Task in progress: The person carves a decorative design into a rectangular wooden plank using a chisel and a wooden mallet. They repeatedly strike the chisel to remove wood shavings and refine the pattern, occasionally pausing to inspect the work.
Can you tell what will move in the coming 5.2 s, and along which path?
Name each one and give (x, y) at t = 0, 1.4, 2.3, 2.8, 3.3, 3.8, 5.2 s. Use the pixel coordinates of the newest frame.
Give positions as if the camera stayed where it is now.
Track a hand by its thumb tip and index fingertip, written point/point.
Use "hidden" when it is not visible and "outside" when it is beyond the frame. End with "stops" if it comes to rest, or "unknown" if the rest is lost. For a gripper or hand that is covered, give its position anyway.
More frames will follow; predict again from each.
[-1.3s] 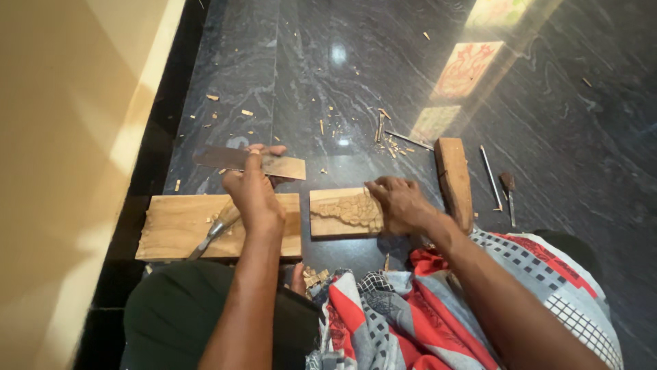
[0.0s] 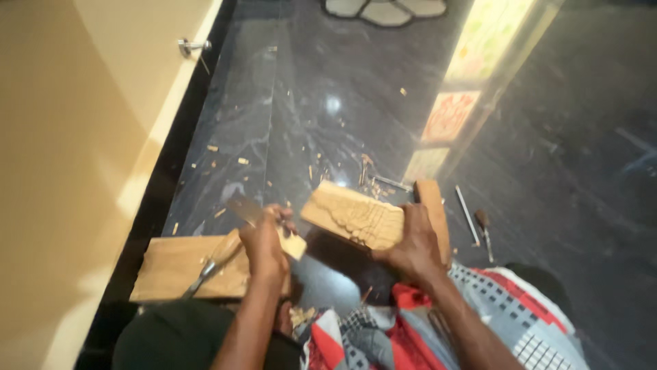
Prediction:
flat metal chisel blade: (267, 227) (327, 254) (301, 235) (356, 240) (369, 230) (287, 191) (294, 194)
carved wooden plank: (357, 218) (331, 204) (355, 255) (359, 250) (359, 250) (356, 255) (342, 261)
left hand: (276, 210)/(279, 207) (310, 205)/(308, 201) (302, 209)/(290, 217) (380, 234)/(364, 222) (389, 240)/(376, 228) (308, 197)/(302, 195) (309, 194)/(302, 194)
right hand: (373, 253)/(400, 207) (371, 228)/(365, 224) (402, 224)/(400, 213) (369, 277)/(368, 276) (386, 252)/(385, 245) (377, 276)/(377, 230) (377, 285)/(371, 227)

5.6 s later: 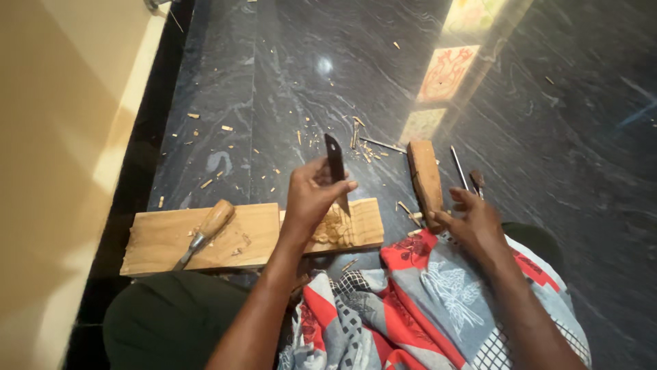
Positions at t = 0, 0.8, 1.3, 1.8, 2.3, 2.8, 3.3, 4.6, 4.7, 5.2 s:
flat metal chisel blade: (337, 174) (404, 195) (393, 189) (393, 190) (389, 187) (390, 189) (386, 186) (384, 184) (383, 184) (375, 186)
wooden block mallet: (426, 184) (428, 175) (426, 171) (426, 172) (425, 172) (424, 171) (456, 143) (412, 159) (435, 140) (458, 169)
left hand: (354, 183)/(346, 165) (424, 190)/(418, 164) (414, 186)/(400, 175) (411, 187)/(398, 175) (408, 181)/(392, 172) (407, 185)/(393, 174) (407, 186)/(389, 171) (398, 180)/(386, 169) (399, 181)/(386, 171) (395, 176)/(380, 169)
right hand: (430, 213)/(452, 185) (435, 202)/(442, 194) (434, 209)/(452, 190) (432, 211)/(451, 191) (432, 211)/(451, 192) (429, 211)/(451, 193) (457, 193)/(465, 180) (451, 198)/(464, 166) (451, 187)/(471, 162) (455, 210)/(472, 194)

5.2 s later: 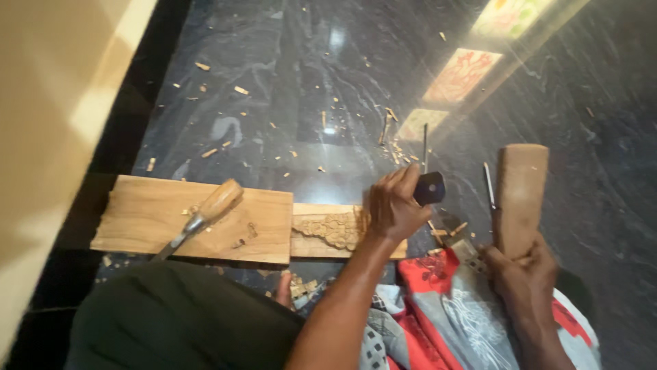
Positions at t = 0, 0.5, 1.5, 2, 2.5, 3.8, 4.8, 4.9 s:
flat metal chisel blade: (409, 199) (438, 215) (424, 204) (420, 203) (420, 203) (415, 199) (422, 206) (420, 204)
wooden block mallet: (519, 207) (548, 199) (534, 197) (569, 191) (577, 176) (501, 197) (530, 195) (536, 194)
left hand: (434, 194)/(420, 182) (470, 223)/(453, 207) (458, 208)/(435, 194) (438, 204)/(427, 189) (434, 205)/(426, 191) (442, 201)/(427, 188) (444, 212)/(432, 195) (443, 207)/(430, 194)
right hand: (486, 244)/(506, 230) (497, 229)/(516, 226) (489, 231)/(509, 224) (509, 226)/(538, 220) (516, 224)/(559, 208) (475, 241)/(496, 226) (486, 233)/(506, 224) (490, 232)/(515, 222)

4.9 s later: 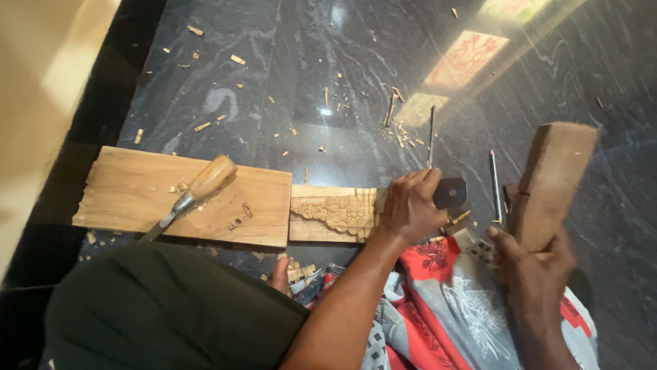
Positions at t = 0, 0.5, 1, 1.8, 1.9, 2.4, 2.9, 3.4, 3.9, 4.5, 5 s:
flat metal chisel blade: (424, 197) (422, 193) (423, 196) (417, 187) (414, 186) (305, 154) (326, 177) (333, 175) (340, 172) (353, 171) (363, 173)
wooden block mallet: (549, 191) (487, 188) (547, 194) (494, 175) (497, 168) (498, 192) (506, 200) (501, 199) (498, 200) (533, 193) outside
left hand: (448, 201)/(435, 187) (440, 193)/(431, 175) (441, 197)/(433, 181) (435, 182)/(429, 170) (433, 182)/(427, 167) (289, 133)/(306, 140) (337, 178)/(335, 162) (341, 174)/(338, 151) (349, 170)/(352, 158) (367, 169)/(356, 152) (374, 171)/(367, 161)
right hand: (497, 229)/(523, 220) (483, 232)/(517, 196) (499, 232)/(534, 220) (501, 220)/(538, 185) (491, 227)/(524, 181) (469, 237)/(492, 213) (477, 247)/(503, 217) (474, 247)/(498, 216) (473, 247)/(494, 219) (502, 243)/(544, 210) outside

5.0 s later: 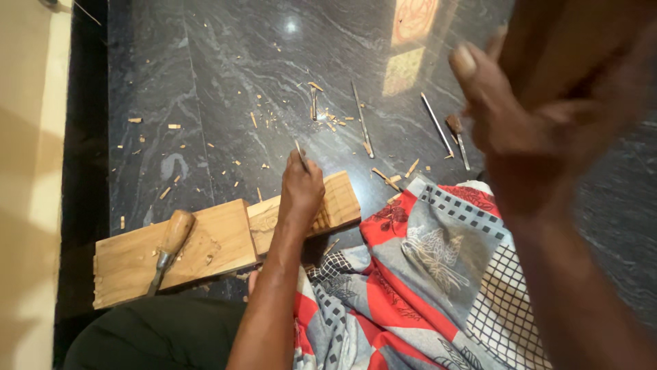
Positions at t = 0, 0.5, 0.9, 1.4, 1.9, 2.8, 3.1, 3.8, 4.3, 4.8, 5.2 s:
flat metal chisel blade: (304, 164) (298, 160) (300, 165) (305, 167) (290, 164) (304, 173) (307, 171) (314, 176) (249, 160) (373, 186) (375, 183)
wooden block mallet: (565, 49) (397, 103) (431, 85) (488, 58) (380, 144) (368, 159) (368, 159) (316, 149) (360, 163) (437, 120) (470, 115)
left hand: (309, 158)/(305, 152) (308, 162)/(306, 159) (312, 161)/(305, 153) (314, 167)/(311, 164) (300, 164)/(299, 161) (310, 169)/(308, 158) (315, 170)/(311, 160) (320, 168)/(317, 162) (250, 154)/(253, 141) (390, 175)/(376, 144) (395, 175)/(384, 164)
right hand: (456, 84)/(502, 44) (405, 167)/(432, 121) (419, 150)/(458, 103) (410, 110)/(460, 63) (372, 195)/(381, 181) (356, 199)/(367, 188) (357, 198)/(369, 187) (361, 144)/(362, 127) (354, 200)/(374, 181) (409, 165)/(417, 165) (430, 160)/(448, 158)

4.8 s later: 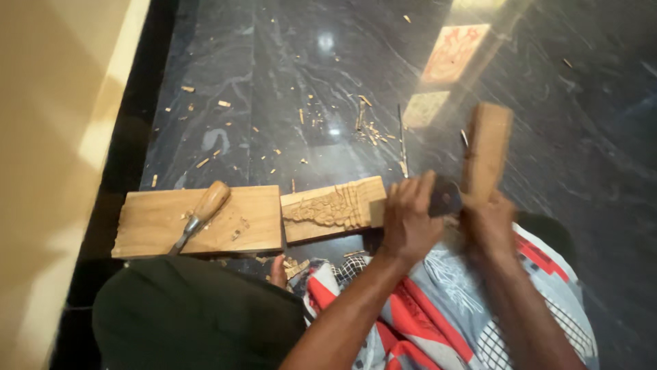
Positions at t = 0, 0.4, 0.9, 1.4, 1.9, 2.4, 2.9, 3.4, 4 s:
flat metal chisel blade: (417, 205) (414, 203) (416, 198) (411, 196) (410, 198) (408, 197) (406, 197) stops
wooden block mallet: (486, 158) (522, 160) (514, 163) (541, 152) (512, 162) (487, 171) (465, 179) (463, 181) (559, 161)
left hand: (435, 198)/(430, 166) (435, 199)/(429, 187) (440, 198)/(423, 187) (426, 194)/(415, 186) (426, 197)/(418, 186) (423, 196)/(414, 186) (425, 195)/(413, 184) (422, 192)/(409, 184) (422, 194)/(407, 186)
right hand: (450, 193)/(455, 195) (474, 193)/(489, 194) (471, 197)/(486, 194) (490, 196)/(513, 194) (569, 184)/(572, 192) (580, 189)/(583, 194) (496, 221)/(513, 203) (479, 226)/(502, 203) (494, 213)/(519, 199)

